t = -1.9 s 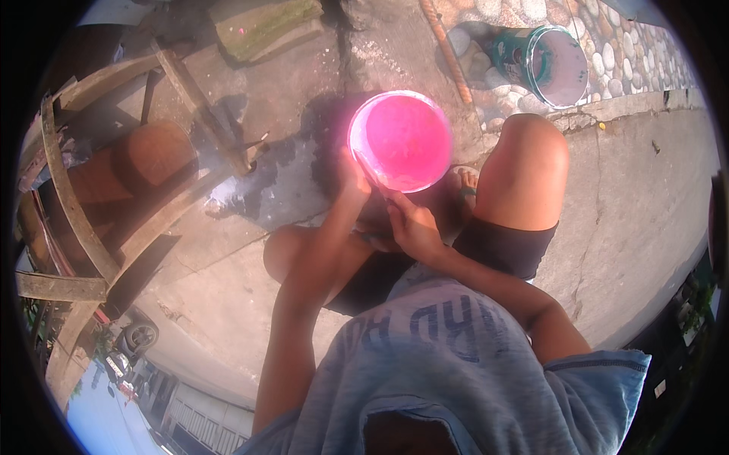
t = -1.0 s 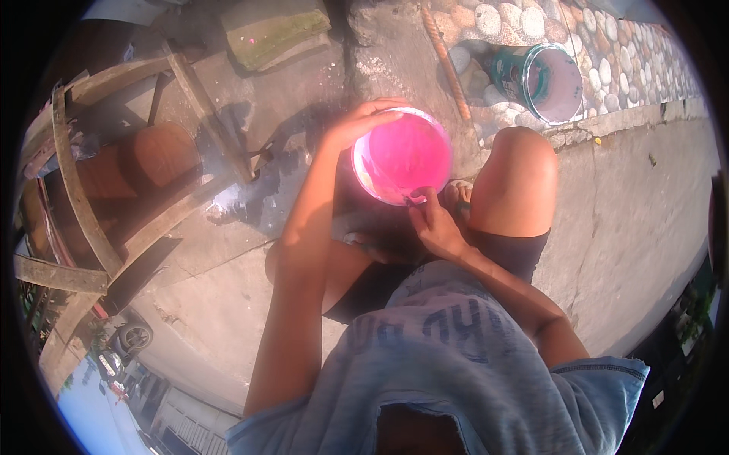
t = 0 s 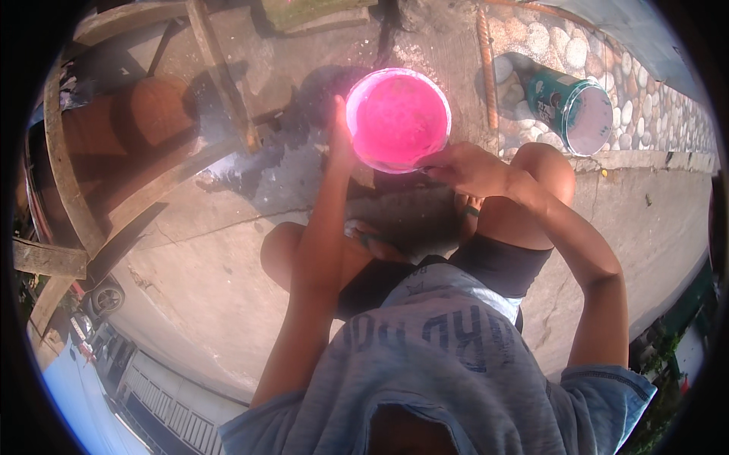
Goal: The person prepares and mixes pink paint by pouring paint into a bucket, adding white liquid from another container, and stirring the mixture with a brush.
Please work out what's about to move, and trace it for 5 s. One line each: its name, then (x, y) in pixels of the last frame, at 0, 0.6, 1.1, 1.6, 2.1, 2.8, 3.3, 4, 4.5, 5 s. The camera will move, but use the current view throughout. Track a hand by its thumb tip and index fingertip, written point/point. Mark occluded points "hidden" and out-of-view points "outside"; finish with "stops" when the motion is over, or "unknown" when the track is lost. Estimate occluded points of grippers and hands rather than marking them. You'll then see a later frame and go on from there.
pink paint bucket: (398, 121) (411, 127) stops
knife with dark handle: (415, 168) (400, 174) (407, 170) (396, 173) (407, 173) (402, 168) (401, 177) (402, 168) (412, 183) (395, 172)
left hand: (335, 98)/(364, 96) (354, 93)/(370, 98) (355, 92)/(370, 97) (355, 93)/(369, 93) (359, 92)/(373, 92) (340, 93)/(373, 92) (328, 96)/(372, 90) (328, 96)/(375, 89) (321, 102)/(371, 90) (317, 109)/(363, 100)
right hand: (435, 173)/(418, 163) (439, 206)/(419, 175) (430, 184)/(418, 171) (418, 191)/(408, 174) (431, 187)/(422, 173) (408, 179)/(401, 166) (415, 199)/(406, 178) (414, 182)/(408, 164) (437, 208)/(425, 189) (420, 203)/(409, 181)

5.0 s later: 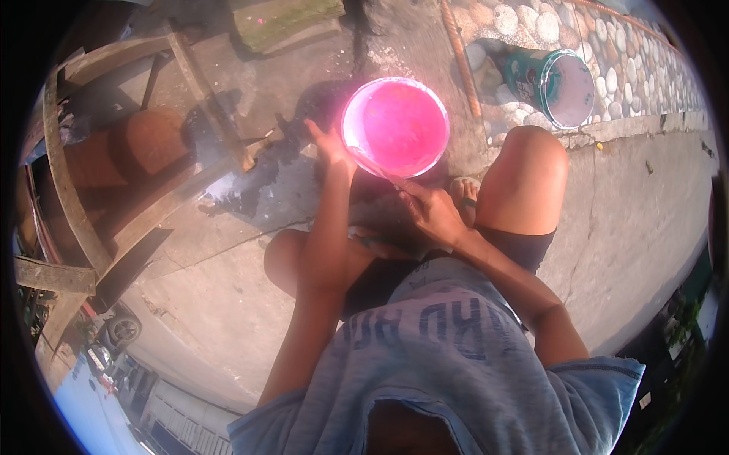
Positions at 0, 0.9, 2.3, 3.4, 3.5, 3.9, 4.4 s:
pink paint bucket: (395, 127) (395, 127) (406, 129) (408, 121) (409, 120) (415, 126) (419, 124)
knife with dark handle: (382, 172) (374, 165) (388, 174) (409, 159) (414, 163) (408, 171) (415, 155)
left hand: (301, 122)/(346, 107) (305, 118)/(347, 104) (328, 120)/(351, 118) (356, 106)/(354, 103) (359, 105)/(361, 103) (370, 105)/(377, 104) (378, 104)/(375, 93)
right hand: (410, 199)/(396, 179) (390, 185)/(381, 167) (409, 189)/(400, 177) (444, 165)/(425, 153) (448, 171)/(430, 160) (431, 178)/(420, 171) (436, 166)/(427, 157)

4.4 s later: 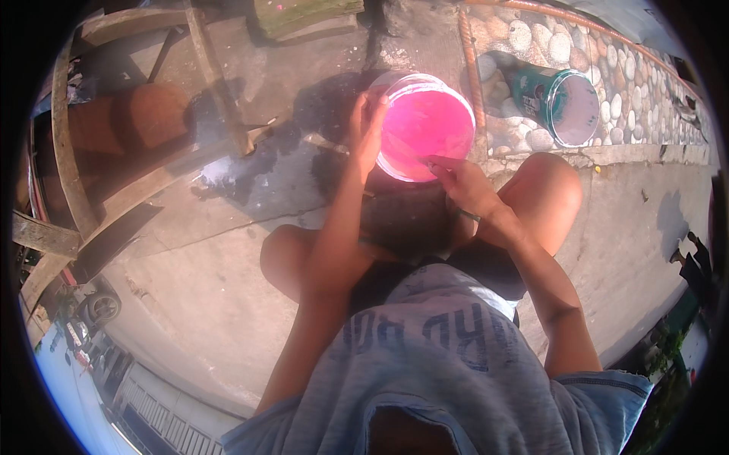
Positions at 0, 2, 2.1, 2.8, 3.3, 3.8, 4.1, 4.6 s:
pink paint bucket: (424, 126) (434, 136) (435, 138) (433, 132) (432, 131) (428, 133) (429, 134) (435, 138)
knife with dark handle: (417, 156) (440, 183) (440, 184) (436, 175) (427, 176) (427, 179) (417, 180) (425, 180)
left hand: (386, 101)/(384, 91) (410, 103)/(414, 95) (411, 104)/(414, 95) (416, 102)/(418, 91) (409, 97)/(416, 91) (408, 100)/(414, 94) (410, 100)/(415, 91) (411, 105)/(418, 97)
right hand: (437, 169)/(428, 159) (469, 186)/(461, 183) (468, 186)/(460, 184) (469, 184)/(456, 176) (445, 189)/(437, 178) (446, 189)/(435, 179) (432, 198)/(425, 182) (448, 190)/(438, 179)

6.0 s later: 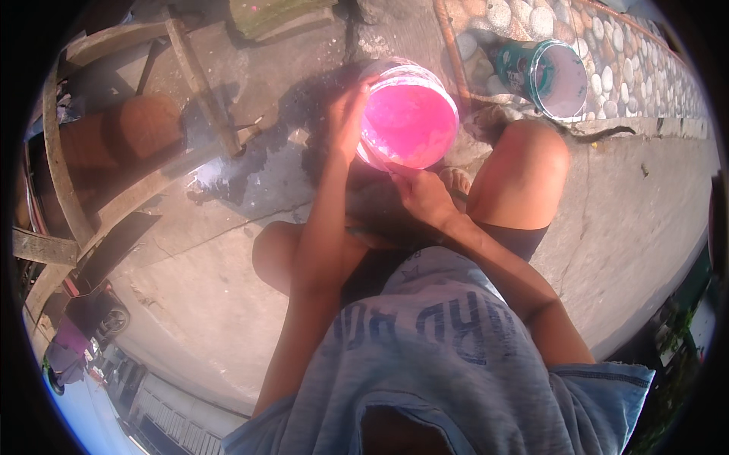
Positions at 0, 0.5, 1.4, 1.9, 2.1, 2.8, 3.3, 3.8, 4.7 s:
pink paint bucket: (408, 117) (408, 116) (401, 117) (388, 112) (385, 108) (377, 107) (376, 101) (361, 103) (357, 103)
knife with dark handle: (382, 163) (394, 158) (379, 151) (385, 150) (399, 141) (406, 113) (402, 110) (392, 98) (386, 94)
grey and white kitten: (497, 119) (497, 119) (497, 119) (497, 119) (497, 119) (497, 119) (497, 119) (497, 119) (394, 205)
left hand: (367, 86)/(378, 81) (376, 95)/(372, 80) (371, 99)/(371, 81) (343, 84)/(347, 75) (335, 78)/(341, 71) (324, 78)/(334, 72) (307, 82)/(319, 73) (293, 170)/(284, 166) (436, 214)/(426, 196)
right hand: (398, 178)/(390, 166) (409, 171)/(402, 158) (380, 160)/(379, 152) (400, 173)/(406, 142) (413, 147)/(411, 130) (421, 115)/(420, 102) (420, 113)/(418, 100) (410, 105)/(412, 88) (405, 95)/(401, 82)

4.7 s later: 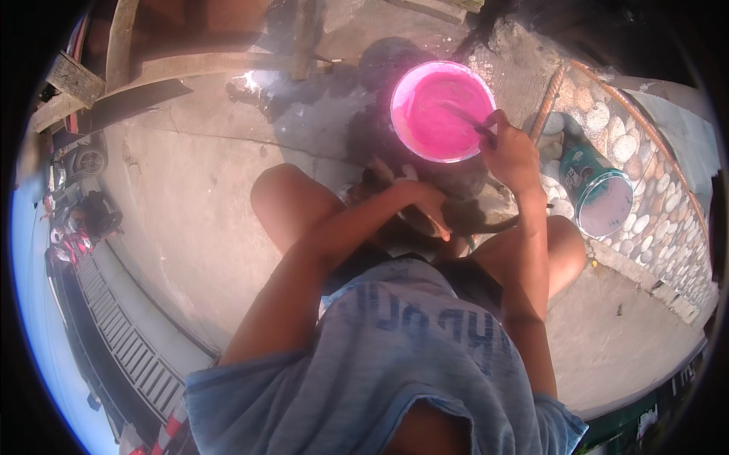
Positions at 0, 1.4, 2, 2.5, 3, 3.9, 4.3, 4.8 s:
knife with dark handle: (472, 122) (455, 122) (461, 125) (462, 122) (467, 127) (467, 130) (436, 133) (414, 139)
grey and white kitten: (419, 216) (286, 177) (267, 160) stops
left hand: (441, 240)/(440, 218) (254, 206)/(262, 192) (269, 150)/(258, 141) (255, 148)/(260, 147) (267, 177)/(261, 181) (251, 131)/(249, 137) (341, 51)/(354, 59) unknown
right hand: (486, 134)/(490, 121) (474, 139)/(478, 122) (480, 141)/(482, 126) (481, 140)/(484, 126) (481, 142)/(487, 130) (477, 138)/(487, 129) (455, 148)/(462, 141) (421, 165)/(425, 147)

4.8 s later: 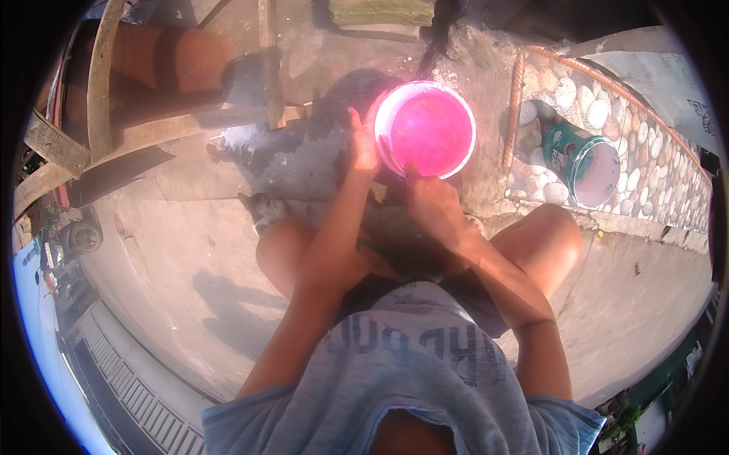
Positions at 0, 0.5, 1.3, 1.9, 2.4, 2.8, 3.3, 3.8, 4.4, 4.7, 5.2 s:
pink paint bucket: (424, 132) (427, 133) (432, 136) (440, 139) (438, 143) (434, 145) (439, 153) (433, 150) (440, 156) (443, 158) (444, 162)
knife with dark handle: (400, 164) (412, 166) (409, 176) (418, 162) (414, 182) (404, 172) (425, 187) (408, 179) (417, 192) (408, 182) (436, 176)
right hand: (412, 188)/(412, 168) (421, 171)/(422, 164) (418, 189)/(415, 170) (423, 174)/(421, 166) (426, 193)/(423, 182) (414, 188)/(412, 180) (438, 198)/(430, 187) (418, 196)/(416, 187) (431, 208)/(426, 201) (418, 206)/(416, 200) (444, 182)/(440, 173)

